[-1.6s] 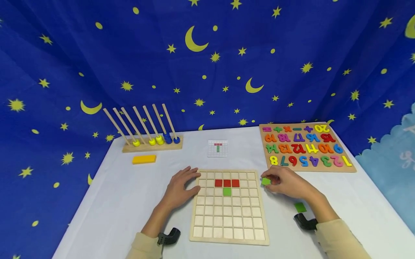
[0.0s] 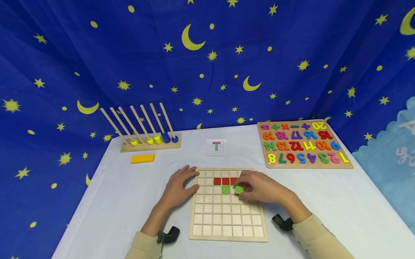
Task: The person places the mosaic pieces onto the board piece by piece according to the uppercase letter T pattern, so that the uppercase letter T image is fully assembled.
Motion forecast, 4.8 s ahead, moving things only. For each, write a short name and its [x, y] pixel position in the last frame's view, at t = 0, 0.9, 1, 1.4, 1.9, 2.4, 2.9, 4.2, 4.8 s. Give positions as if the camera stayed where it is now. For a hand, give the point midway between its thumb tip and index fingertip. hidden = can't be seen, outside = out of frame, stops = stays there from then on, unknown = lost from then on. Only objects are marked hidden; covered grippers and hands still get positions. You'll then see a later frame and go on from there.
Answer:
green square mosaic tile: [239, 190] [228, 195] [227, 196] stops
right hand: [235, 192] [224, 198] [223, 199] [220, 203] [223, 201] [230, 199] [242, 197] [282, 203] [295, 206]

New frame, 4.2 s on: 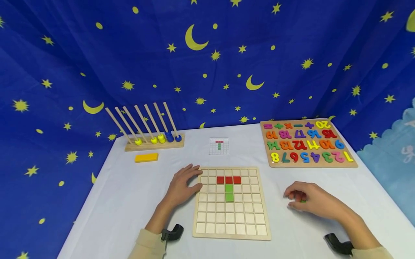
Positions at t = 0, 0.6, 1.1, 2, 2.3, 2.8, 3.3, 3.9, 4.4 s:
green square mosaic tile: [303, 201] [303, 203] [304, 201] [303, 199] [303, 199] [296, 198] [288, 196] [280, 195] [270, 196]
right hand: [286, 202] [298, 205] [298, 202] [297, 201] [296, 201] [291, 200] [283, 198] [275, 197] [266, 198]

